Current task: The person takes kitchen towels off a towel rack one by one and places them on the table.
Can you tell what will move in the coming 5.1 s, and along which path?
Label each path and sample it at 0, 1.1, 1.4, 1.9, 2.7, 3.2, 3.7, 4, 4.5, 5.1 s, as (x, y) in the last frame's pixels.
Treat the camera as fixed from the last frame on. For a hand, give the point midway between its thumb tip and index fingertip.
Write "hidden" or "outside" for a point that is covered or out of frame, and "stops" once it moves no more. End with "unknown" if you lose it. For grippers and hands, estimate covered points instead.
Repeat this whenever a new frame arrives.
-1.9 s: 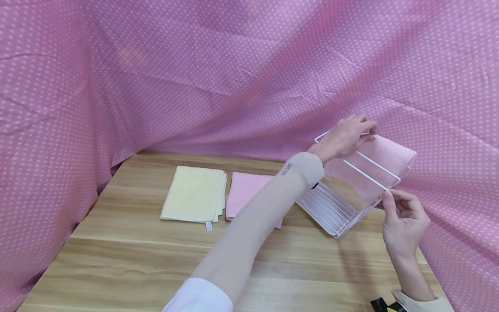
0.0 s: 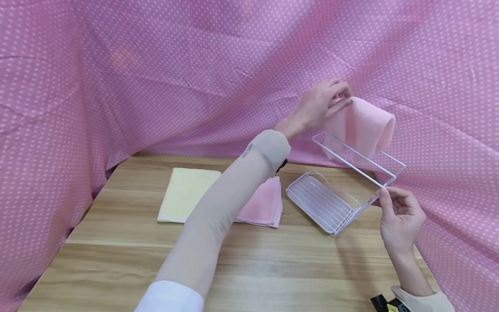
light pink towel: (361, 128) (331, 105) (316, 107) (294, 110) (248, 129) (225, 147) (202, 165) (186, 172) (157, 184) (128, 197)
left hand: (346, 102) (316, 74) (306, 69) (287, 75) (241, 99) (215, 119) (190, 140) (173, 149) (141, 160) (108, 173)

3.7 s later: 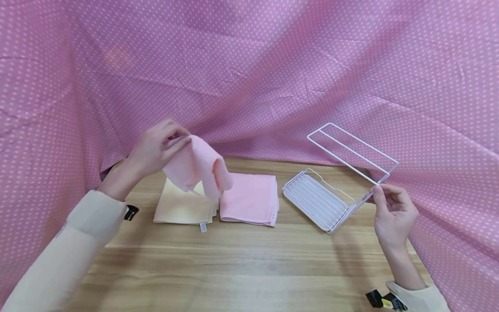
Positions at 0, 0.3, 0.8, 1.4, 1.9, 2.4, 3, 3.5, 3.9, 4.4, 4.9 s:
light pink towel: (198, 165) (181, 172) (152, 185) (123, 198) (102, 209) (94, 221) (114, 209) (120, 202) (125, 202) (123, 199) hidden
left hand: (185, 139) (168, 149) (136, 161) (102, 174) (83, 186) (82, 195) (106, 182) (116, 174) (123, 174) (117, 171) unknown

